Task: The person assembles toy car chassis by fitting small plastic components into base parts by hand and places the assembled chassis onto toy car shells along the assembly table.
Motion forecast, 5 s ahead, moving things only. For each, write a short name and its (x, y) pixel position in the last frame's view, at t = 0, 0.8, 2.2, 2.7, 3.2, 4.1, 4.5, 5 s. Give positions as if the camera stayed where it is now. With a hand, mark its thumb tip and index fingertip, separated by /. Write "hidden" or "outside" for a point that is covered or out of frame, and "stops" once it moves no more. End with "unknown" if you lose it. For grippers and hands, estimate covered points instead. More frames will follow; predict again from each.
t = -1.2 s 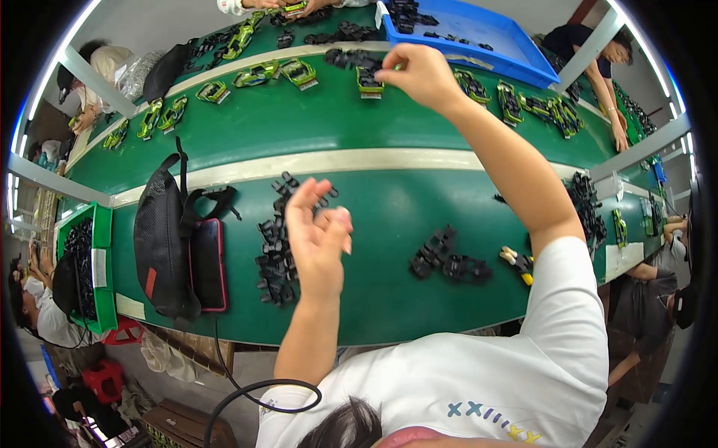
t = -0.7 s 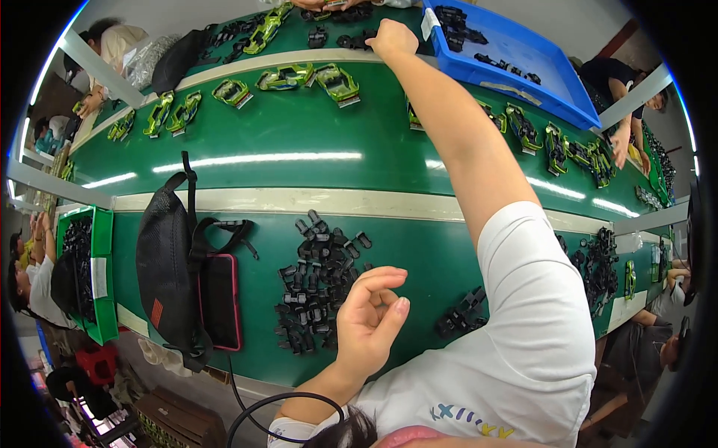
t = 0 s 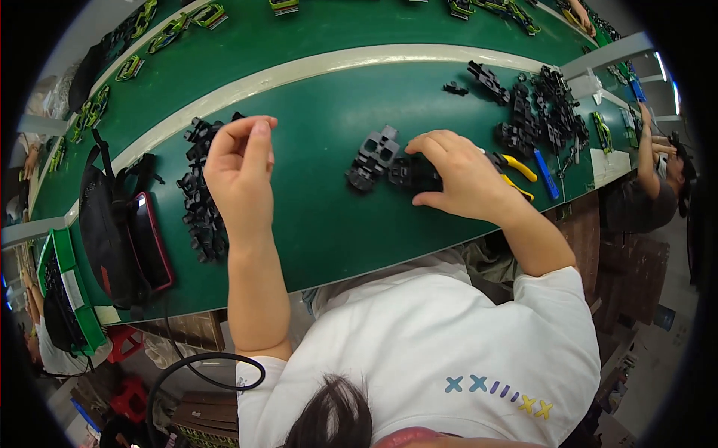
black toy car chassis: (417, 174) (246, 119) (302, 109) (317, 116) (315, 117) (267, 119) (208, 112) outside
left hand: (259, 124)/(266, 122) (195, 122)/(206, 115) (275, 114)/(271, 96) (294, 120)/(291, 101) (287, 122)/(286, 104) (242, 128)/(248, 111) (203, 139)/(207, 122) (208, 154)/(212, 136)
right hand: (421, 191)/(414, 154) (288, 68)/(282, 84) (339, 83)/(333, 80) (333, 100)/(340, 94) (330, 106)/(336, 95) (335, 129)/(321, 99) (289, 95)/(276, 77) outside

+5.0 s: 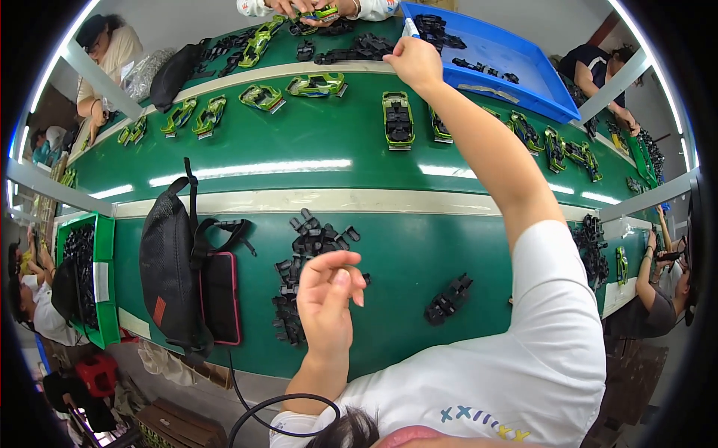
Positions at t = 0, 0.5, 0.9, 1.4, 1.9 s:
small black plastic seat piece: (348, 237) (348, 237) (348, 237) (369, 246) (482, 259)
left hand: (339, 273)/(342, 254) (353, 282)/(358, 274) (273, 281)/(285, 272) (283, 244)/(290, 245) (452, 294)/(445, 271)
right hand: (384, 60)/(395, 57) (393, 55)/(401, 55) (381, 213)/(379, 200) (373, 250)/(367, 236) (479, 261)/(473, 246)

